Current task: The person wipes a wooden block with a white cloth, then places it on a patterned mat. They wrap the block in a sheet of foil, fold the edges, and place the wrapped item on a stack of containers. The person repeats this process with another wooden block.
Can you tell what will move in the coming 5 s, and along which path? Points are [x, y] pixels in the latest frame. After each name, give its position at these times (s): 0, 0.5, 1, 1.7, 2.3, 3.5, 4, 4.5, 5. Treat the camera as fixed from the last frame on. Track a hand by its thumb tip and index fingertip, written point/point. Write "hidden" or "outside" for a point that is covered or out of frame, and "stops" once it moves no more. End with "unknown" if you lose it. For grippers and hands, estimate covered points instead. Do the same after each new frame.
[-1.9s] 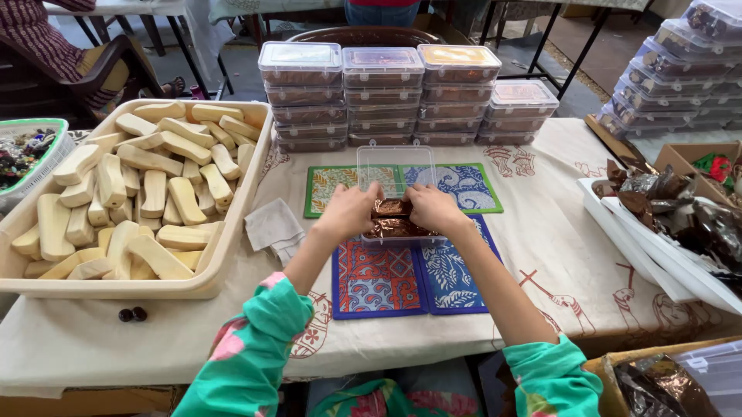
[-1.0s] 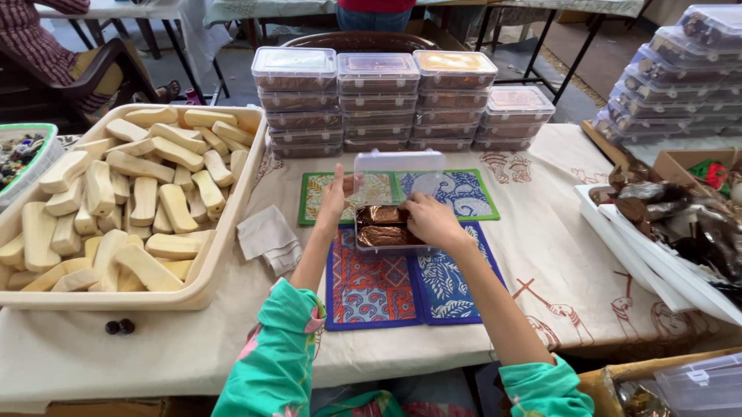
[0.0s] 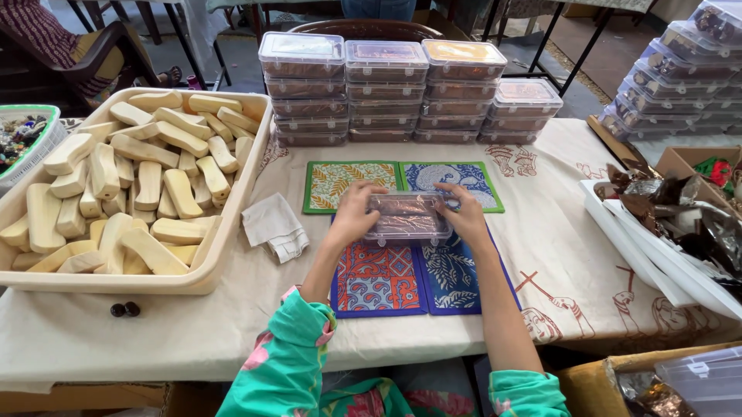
clear plastic container with foil-wrapped blocks: [407, 217] [412, 217] [414, 216] [405, 213] [422, 211] [398, 212] [411, 207] [414, 206] [389, 203]
white cloth: [275, 226] [275, 226] [275, 226] [275, 219] [423, 223] [411, 205] [440, 187] [387, 201] [427, 177]
left hand: [375, 214]/[383, 191] [401, 257]/[396, 197] [401, 252]/[396, 197] [296, 204]/[282, 184] [415, 211]/[401, 189] [388, 210]/[363, 192] [394, 211]/[373, 172] [364, 189]/[369, 198] [361, 184]/[366, 188]
right hand: [435, 206]/[436, 185] [427, 251]/[422, 192] [428, 254]/[421, 193] [440, 198]/[446, 175] [450, 188]/[453, 171] [416, 192]/[434, 171] [446, 169]/[449, 165] [379, 199]/[389, 165] [430, 171]/[448, 148]

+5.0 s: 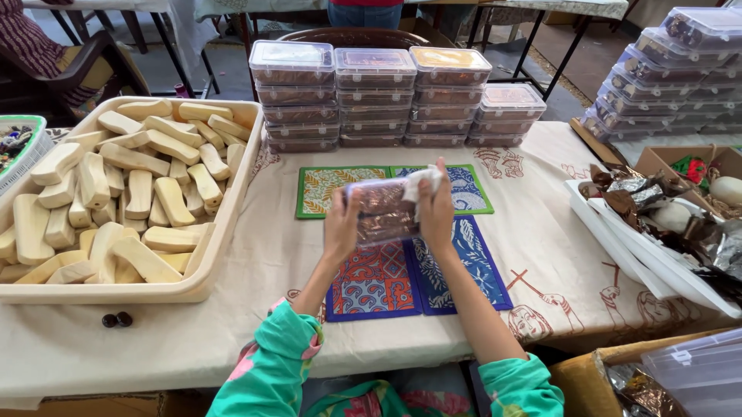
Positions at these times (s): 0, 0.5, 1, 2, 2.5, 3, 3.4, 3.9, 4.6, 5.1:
clear plastic container with foil-wrapped blocks: [384, 211] [377, 199] [411, 216] [392, 216] [394, 209] [357, 184] [314, 160] [333, 172] [397, 223] [344, 179]
white cloth: [421, 185] [413, 198] [438, 191] [419, 206] [373, 225] [401, 197] [351, 206] [261, 226] stops
left hand: [355, 193]/[360, 197] [335, 185]/[342, 189] [392, 213]/[383, 203] [351, 193]/[369, 200] [354, 201]/[368, 208] [318, 187]/[329, 185] [260, 189]/[283, 177] [288, 185]/[306, 174] [374, 219]/[368, 211] [345, 198]/[339, 191]
right hand: [423, 179]/[440, 156] [417, 188]/[413, 188] [447, 176]/[434, 180] [419, 197]/[412, 200] [369, 222]/[376, 185] [404, 193]/[409, 178] [351, 205]/[354, 189] [389, 179]/[376, 177] [416, 185]/[409, 191] [410, 189]/[389, 191]

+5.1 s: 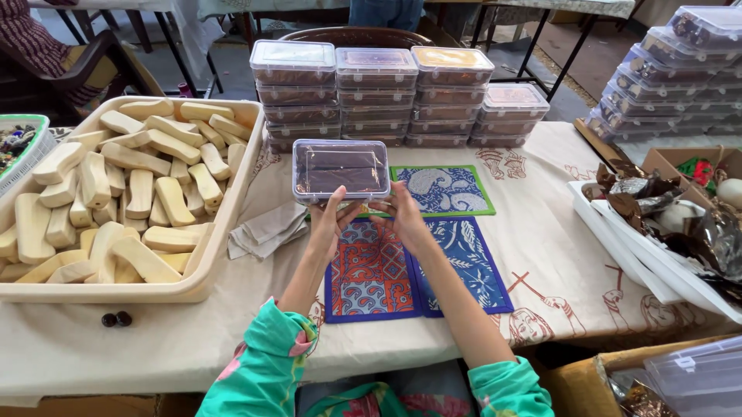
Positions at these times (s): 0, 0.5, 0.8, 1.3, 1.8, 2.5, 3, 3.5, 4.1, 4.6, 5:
clear plastic container with foil-wrapped blocks: [341, 170] [455, 110] [541, 67] [519, 63] [514, 62] [508, 53] stops
left hand: [341, 189]/[336, 183] [405, 245]/[393, 206] [407, 240]/[403, 210] [408, 234]/[403, 209] [405, 235]/[400, 210] [405, 234]/[399, 204] [377, 202]/[372, 198] [222, 178]/[208, 159] [213, 177]/[202, 164] [210, 179]/[201, 159] [198, 163]/[187, 155]
right hand: [406, 180]/[386, 183] [504, 123]/[503, 120] [576, 83]/[573, 93] [550, 69]/[545, 82] [544, 66]/[540, 81] [502, 78]/[498, 84] [366, 202]/[370, 178] [358, 200]/[365, 178] [354, 200]/[361, 177] stops

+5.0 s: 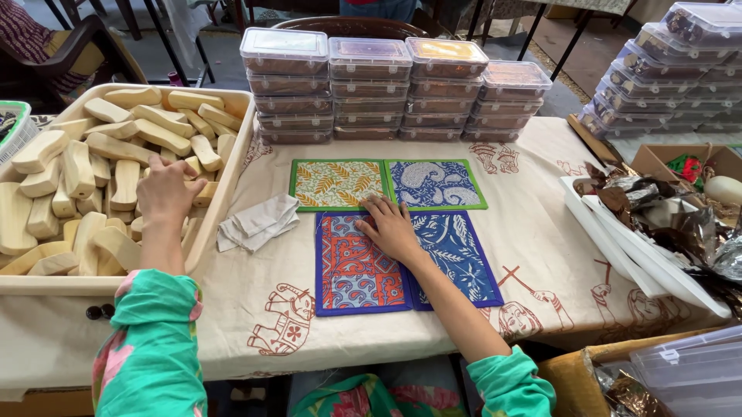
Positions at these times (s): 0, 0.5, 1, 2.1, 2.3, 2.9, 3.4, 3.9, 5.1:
white cloth: [257, 224] [257, 224] [257, 224] [252, 224] [328, 176] [424, 176] [411, 187] [402, 219] [409, 197]
pale wooden block: hidden [198, 112] [377, 181] [380, 214] [380, 214] [385, 210] [362, 176] [389, 192] [414, 199]
pale wooden block: hidden [213, 136] [394, 201] [396, 224] [396, 231] stops
left hand: [202, 183]/[190, 175] [211, 139]/[193, 140] [376, 195]/[357, 191] [295, 207]/[296, 188] [330, 193]/[324, 172] [383, 227]/[376, 205] [357, 190]/[351, 183] [380, 200]/[382, 185] [407, 232]/[399, 210]
right hand: [357, 224]/[364, 200] [356, 223]/[363, 200] [393, 188]/[378, 195] [404, 194]/[411, 185] [408, 182]/[408, 175] [441, 181]/[456, 164] [427, 181]/[425, 170] [397, 193]/[403, 168] [421, 181]/[409, 181]

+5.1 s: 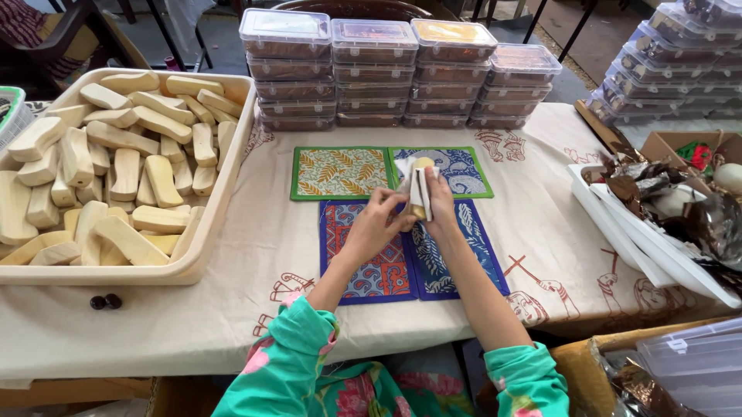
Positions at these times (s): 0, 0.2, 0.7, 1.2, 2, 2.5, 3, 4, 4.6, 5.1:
white cloth: [415, 185] [394, 195] [425, 177] [401, 190] [421, 172] [393, 191] [424, 178] [409, 195] [429, 166] [392, 200]
pale wooden block: [420, 188] [397, 174] [403, 189] [399, 173] [403, 200] [387, 173] [399, 184] [384, 181] [424, 205] [363, 175]
left hand: [413, 221]/[405, 199] [389, 206]/[371, 165] [378, 188]/[380, 171] [409, 214]/[378, 161] [400, 206]/[390, 192] [401, 214]/[359, 159] [391, 198]/[373, 166] [397, 205]/[367, 155] [419, 231]/[400, 189] [399, 206]/[338, 159]
right hand: [427, 169]/[415, 169] [405, 175]/[400, 170] [427, 167]/[422, 167] [415, 171]/[404, 173] [435, 162]/[426, 159] [401, 178]/[392, 170] [431, 169]/[423, 169] [405, 180]/[395, 184] [452, 162]/[435, 163] [399, 181]/[384, 179]

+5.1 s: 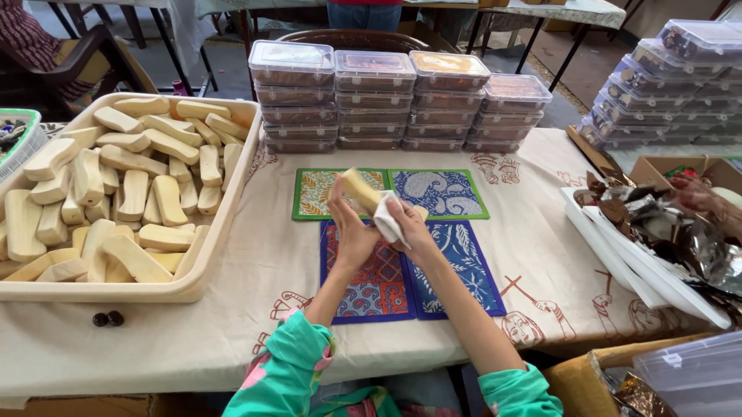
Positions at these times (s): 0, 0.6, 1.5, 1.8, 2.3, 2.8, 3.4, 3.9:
white cloth: [390, 218] [451, 190] [418, 200] [404, 206] [416, 194] [413, 192] [420, 200] [415, 200]
pale wooden block: [363, 192] [377, 236] [366, 234] stops
pale wooden block: [415, 217] [415, 217] [420, 224] [407, 188] [390, 214] [409, 219] [394, 208] [411, 240]
left hand: [397, 224]/[338, 177] [374, 211]/[360, 196] [419, 241]/[415, 227] [409, 231]/[388, 189] [397, 225]/[388, 201] [417, 245]/[409, 208] [396, 217]/[374, 180] [410, 234]/[408, 212]
right hand: [397, 199]/[383, 196] [469, 182]/[455, 179] [435, 189]/[416, 188] [414, 193]/[408, 187] [429, 187]/[415, 189] [429, 186]/[413, 186] [428, 189]/[418, 193] [427, 189]/[416, 194]

